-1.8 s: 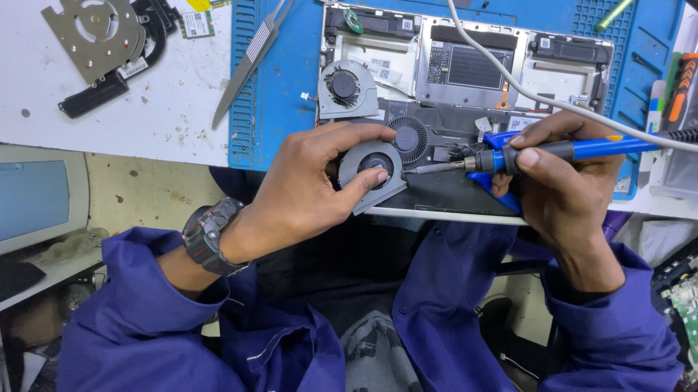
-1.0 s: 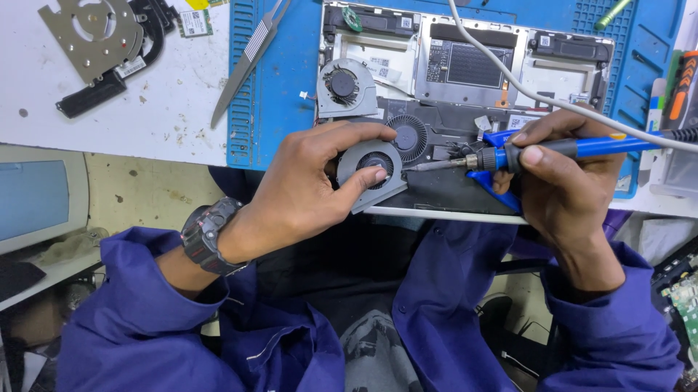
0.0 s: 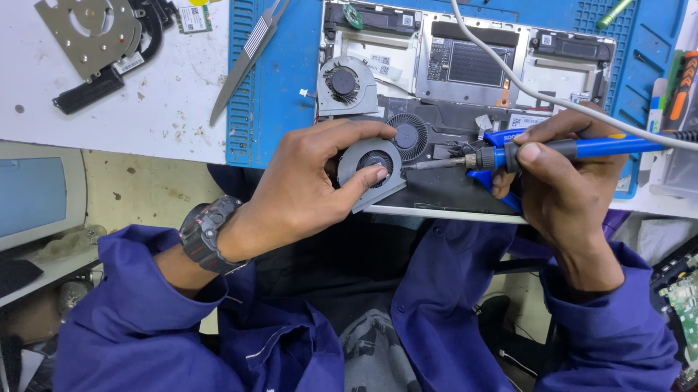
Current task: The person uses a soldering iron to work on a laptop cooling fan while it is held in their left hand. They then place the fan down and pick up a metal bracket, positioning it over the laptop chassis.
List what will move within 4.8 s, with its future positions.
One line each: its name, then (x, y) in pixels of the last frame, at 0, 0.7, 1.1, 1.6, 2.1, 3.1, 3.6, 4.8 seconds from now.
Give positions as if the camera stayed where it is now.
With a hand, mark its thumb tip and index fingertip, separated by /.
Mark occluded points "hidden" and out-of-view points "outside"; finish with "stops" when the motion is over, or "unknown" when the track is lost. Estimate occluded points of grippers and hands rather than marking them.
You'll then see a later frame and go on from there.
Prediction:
gray laptop cooling fan: (371, 171) (370, 171) (371, 171) (371, 171) (370, 171) (375, 177) (360, 195) (363, 184)
blue soldering iron: (554, 150) (553, 153) (554, 151) (554, 151) (553, 152) (573, 138) (574, 143) (590, 175)
left hand: (382, 170)/(394, 134) (383, 169)/(395, 133) (384, 169)/(395, 134) (383, 170)/(395, 135) (381, 169)/(395, 135) (389, 171)/(381, 139) (393, 188)/(375, 154) (361, 151)/(346, 135)
right hand: (516, 146)/(526, 145) (517, 148)/(526, 150) (523, 146)/(535, 139) (521, 146)/(533, 139) (522, 149)/(530, 142) (550, 131)/(559, 119) (551, 138)/(558, 123) (571, 175)/(564, 163)

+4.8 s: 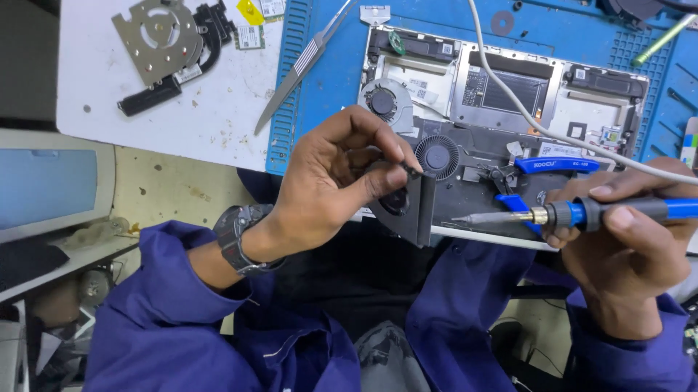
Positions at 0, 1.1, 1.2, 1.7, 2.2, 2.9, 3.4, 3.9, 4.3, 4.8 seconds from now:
gray laptop cooling fan: (405, 205) (423, 245) (425, 241) (407, 180) (406, 188) stops
blue soldering iron: (624, 211) (620, 210) (622, 210) (614, 210) (572, 205) (561, 212) stops
left hand: (405, 174)/(393, 158) (407, 211)/(397, 196) (409, 207)/(398, 193) (427, 191)/(434, 168) (416, 200)/(438, 177) stops
right hand: (605, 210)/(598, 198) (602, 210)/(596, 192) (603, 208)/(595, 193) (586, 205)/(586, 201) (541, 202)/(542, 194) (525, 206)/(521, 196) stops

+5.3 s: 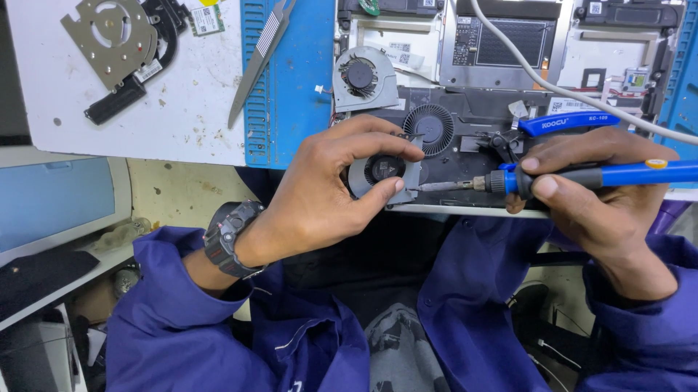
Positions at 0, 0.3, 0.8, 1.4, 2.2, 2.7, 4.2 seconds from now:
gray laptop cooling fan: (387, 172) (387, 173) (386, 173) (384, 173) (382, 174) (352, 185) (366, 171)
blue soldering iron: (571, 177) (571, 178) (570, 178) (571, 177) (570, 179) (623, 172) (577, 182)
left hand: (401, 182)/(418, 156) (401, 182)/(418, 156) (401, 182)/(418, 156) (400, 181)/(416, 157) (398, 182)/(417, 160) (382, 200)/(373, 163) (371, 175)/(403, 146)
right hand: (530, 174)/(527, 163) (532, 173)/(529, 163) (527, 176)/(525, 165) (533, 174)/(532, 163) (531, 177)/(530, 162) (629, 182)/(607, 156) (543, 182)/(546, 166)

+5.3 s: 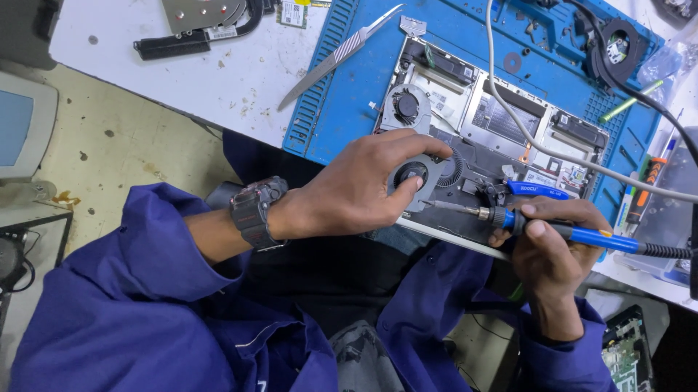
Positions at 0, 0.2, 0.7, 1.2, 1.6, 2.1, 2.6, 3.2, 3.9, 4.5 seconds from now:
gray laptop cooling fan: (413, 180) (413, 180) (415, 181) (414, 180) (412, 181) (417, 178) (430, 168) (423, 169) (429, 155) (459, 169)
blue soldering iron: (549, 228) (546, 228) (546, 230) (546, 231) (544, 228) (541, 229) (605, 227) (608, 222) (602, 216) (597, 216)
left hand: (419, 180)/(452, 153) (419, 181)/(451, 154) (419, 182)/(452, 155) (418, 182)/(452, 155) (415, 182)/(449, 156) (423, 180)/(453, 153) (452, 203)/(466, 134) (433, 176)/(466, 122) (441, 202)/(460, 100) (446, 156)/(489, 124)
right hand: (529, 223)/(530, 213) (523, 221)/(526, 215) (523, 223)/(522, 215) (525, 223)/(523, 217) (522, 223)/(522, 214) (519, 219)/(516, 213) (595, 222)/(582, 210) (618, 210)/(584, 202) (618, 204)/(584, 196) (610, 205)/(578, 200)

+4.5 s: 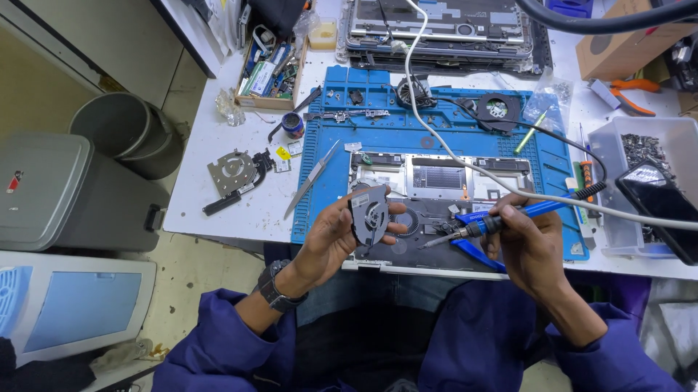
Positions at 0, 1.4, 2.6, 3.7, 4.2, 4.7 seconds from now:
gray laptop cooling fan: (370, 216) (370, 224) (382, 257) (381, 241) (424, 331) (422, 317)
blue soldering iron: (505, 219) (521, 243) (508, 239) (520, 233) (458, 235) (426, 263)
left hand: (346, 210)/(387, 187) (376, 225)/(380, 217) (402, 268)/(402, 251) (392, 244)/(375, 240) (434, 333)/(455, 292) (432, 316)/(446, 271)
right hand: (506, 209)/(490, 213) (506, 228)/(507, 241) (496, 225)/(495, 242) (507, 220)/(508, 236) (468, 246)/(434, 214) (437, 280)/(413, 238)

